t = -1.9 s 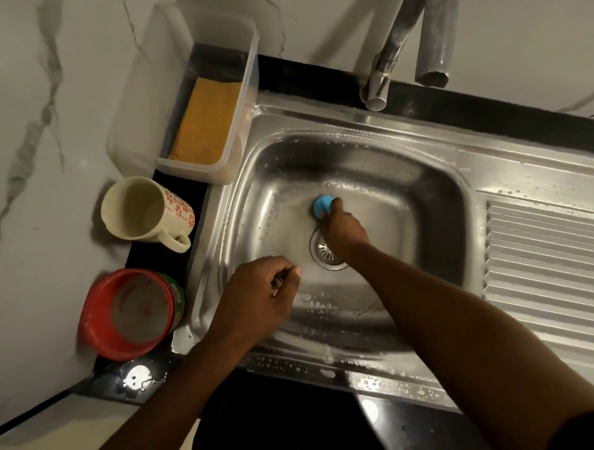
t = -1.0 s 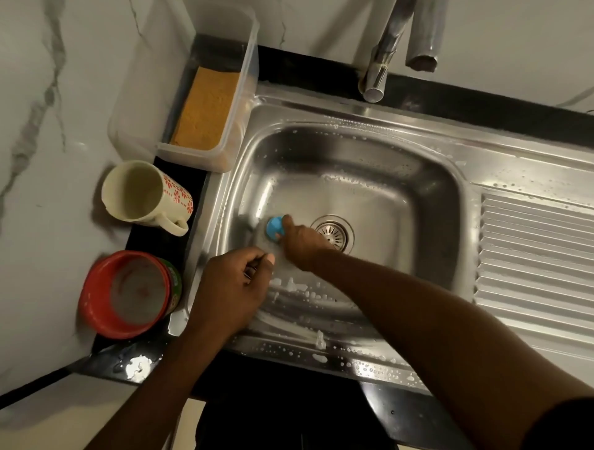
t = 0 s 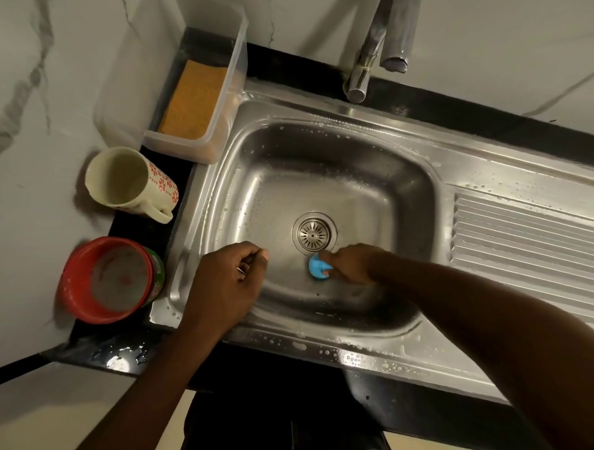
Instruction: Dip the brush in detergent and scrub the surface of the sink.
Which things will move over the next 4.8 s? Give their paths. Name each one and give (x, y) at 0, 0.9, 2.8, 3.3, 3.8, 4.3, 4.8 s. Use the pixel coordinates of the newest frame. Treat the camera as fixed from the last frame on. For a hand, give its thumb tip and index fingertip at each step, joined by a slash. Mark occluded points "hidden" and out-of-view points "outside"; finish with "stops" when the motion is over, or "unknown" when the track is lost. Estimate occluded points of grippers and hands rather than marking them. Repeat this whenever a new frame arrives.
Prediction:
blue scrub brush: (320, 267) (308, 286) (354, 292) (362, 280) (372, 266) (381, 258) (375, 236)
left hand: (264, 250)/(266, 261) (281, 242)/(281, 252) (275, 250)/(274, 261) (291, 247)/(288, 257) (297, 243)/(294, 255) (303, 245)/(300, 257) (296, 244)/(294, 256)
right hand: (325, 270)/(321, 251) (313, 295)/(310, 275) (307, 277)/(317, 279) unknown

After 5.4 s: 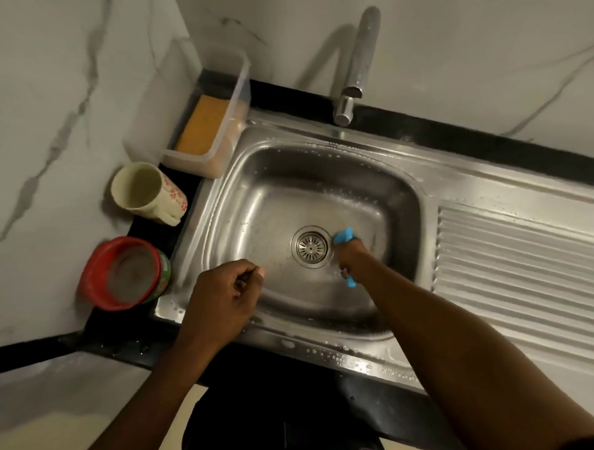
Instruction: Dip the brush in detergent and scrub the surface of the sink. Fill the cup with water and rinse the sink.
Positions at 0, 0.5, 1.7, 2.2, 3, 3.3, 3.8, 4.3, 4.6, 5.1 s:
blue scrub brush: (344, 239) (313, 215) (154, 298) (160, 308) (180, 321) (180, 321) (180, 321) (180, 321) (180, 321) hidden
cream mug with red flowers: (148, 193) (148, 193) (148, 193) (148, 193) (148, 196) (156, 191) (228, 216) (330, 198) (330, 185) (333, 178)
left hand: (260, 268)/(262, 281) (222, 289)/(228, 300) (2, 441)/(15, 448) (38, 400)/(52, 400) (108, 280)/(113, 303) (99, 283)/(106, 299) (157, 283)/(153, 307) (295, 178)/(294, 197) (308, 146)/(335, 106) (313, 119)/(353, 96)
right hand: (343, 243)/(339, 253) (311, 221)/(308, 235) (105, 367)/(104, 345) (104, 362)/(114, 354) (139, 198)/(161, 221) (145, 192)/(165, 208) (240, 224)/(243, 244) (351, 199)/(351, 226) (352, 182)/(352, 207) (352, 175)/(357, 205)

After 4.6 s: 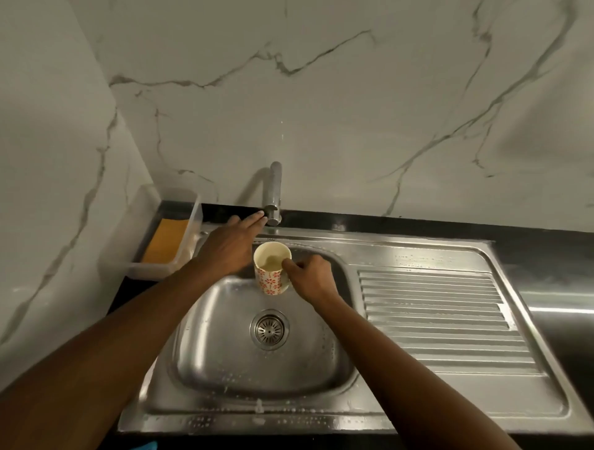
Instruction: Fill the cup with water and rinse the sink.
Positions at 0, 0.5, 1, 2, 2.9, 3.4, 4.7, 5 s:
cream mug with red flowers: (272, 267) (271, 259) (272, 251) (268, 248) (267, 246) (266, 245) (258, 306) (219, 350)
left hand: (250, 242)/(265, 214) (252, 224)/(276, 207) (236, 244)/(261, 215) (241, 255)/(250, 249) (244, 259)/(252, 252) (241, 261)/(250, 254) (226, 387)/(227, 365) (194, 420)/(170, 388)
right hand: (285, 261)/(289, 279) (286, 257)/(293, 277) (287, 250)/(291, 270) (284, 243)/(286, 265) (284, 241)/(288, 264) (284, 239)/(288, 262) (274, 295)/(285, 316) (234, 329)/(257, 343)

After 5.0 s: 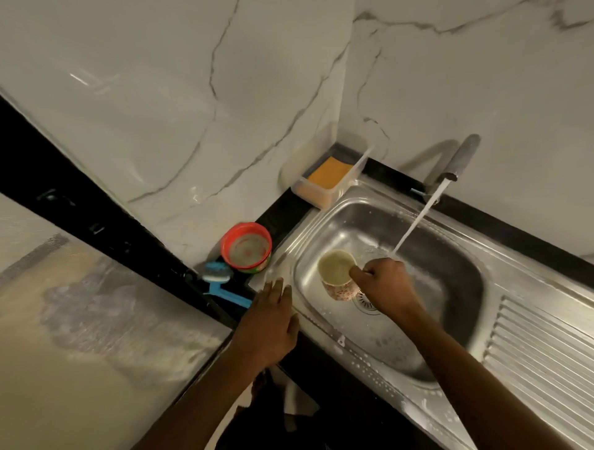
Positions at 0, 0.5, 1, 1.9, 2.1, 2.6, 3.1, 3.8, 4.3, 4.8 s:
cream mug with red flowers: (339, 275) (296, 271) (292, 272) (313, 295) (333, 304) (308, 297) (351, 316) (381, 342) (380, 352) (432, 385)
left hand: (297, 311)/(289, 280) (291, 303)/(284, 275) (284, 308)/(279, 277) (296, 328)/(294, 295) (320, 354)/(321, 313) (297, 318)/(281, 283) (332, 360)/(319, 314) (352, 386)/(348, 333) (349, 386)/(339, 330) (364, 408)/(370, 355)
right hand: (355, 268)/(368, 290) (305, 262)/(324, 273) (300, 261)/(320, 271) (321, 284)/(344, 295) (339, 292)/(367, 306) (314, 287)/(340, 295) (357, 305)/(384, 319) (387, 326)/(407, 331) (386, 338)/(406, 345) (449, 379)/(473, 423)

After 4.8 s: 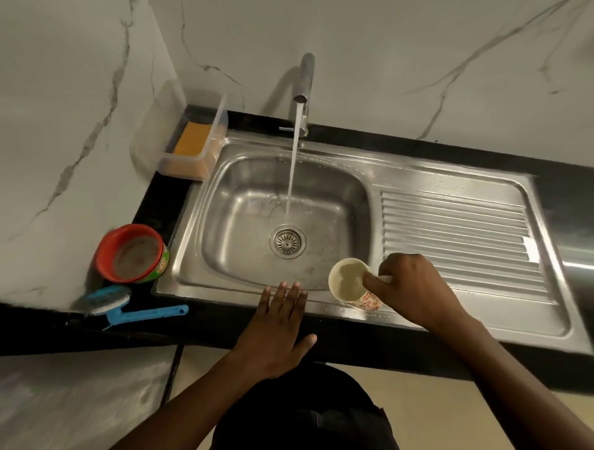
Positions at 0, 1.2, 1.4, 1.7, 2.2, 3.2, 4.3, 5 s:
cream mug with red flowers: (355, 284) (380, 303) (384, 300) (420, 293) (382, 294) (427, 301) (373, 289) (438, 309)
left hand: (315, 334)/(304, 290) (353, 342)/(340, 296) (351, 337)/(341, 297) (343, 327)/(325, 290) (366, 338)/(352, 296) (393, 341)/(382, 300) (330, 327)/(310, 288) (407, 354)/(400, 308)
right hand: (364, 272)/(390, 295) (386, 291)/(402, 293) (393, 289)/(414, 298) (426, 282)/(460, 298) (386, 283)/(405, 282) (434, 290)/(448, 293) (376, 276)/(396, 279) (443, 299)/(457, 301)

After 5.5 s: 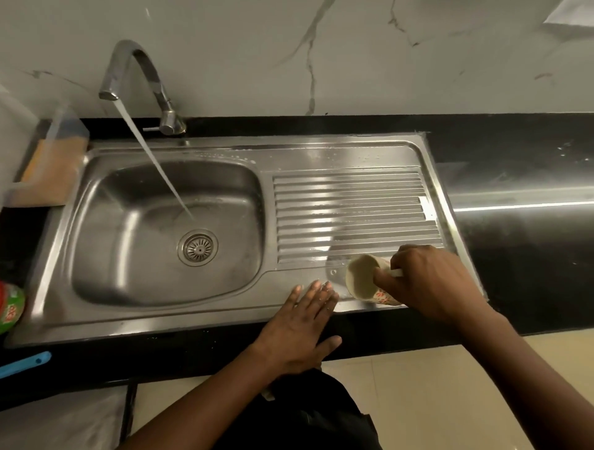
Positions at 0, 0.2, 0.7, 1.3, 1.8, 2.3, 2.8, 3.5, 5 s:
cream mug with red flowers: (370, 279) (362, 287) (382, 286) (417, 287) (482, 277) (497, 272) (473, 282) (468, 236) (399, 217)
left hand: (339, 337)/(335, 291) (333, 335)/(329, 290) (355, 334)/(351, 290) (393, 333)/(388, 296) (434, 328)/(433, 288) (453, 318)/(453, 283) (440, 313)/(438, 276) (447, 279)/(435, 252) (377, 272)/(364, 239)
right hand: (375, 268)/(400, 284) (367, 278)/(391, 290) (387, 276)/(412, 290) (420, 277)/(442, 290) (482, 264)/(502, 281) (499, 261)/(523, 278) (473, 274)/(488, 282) (467, 221)/(486, 239) (398, 214)/(411, 218)

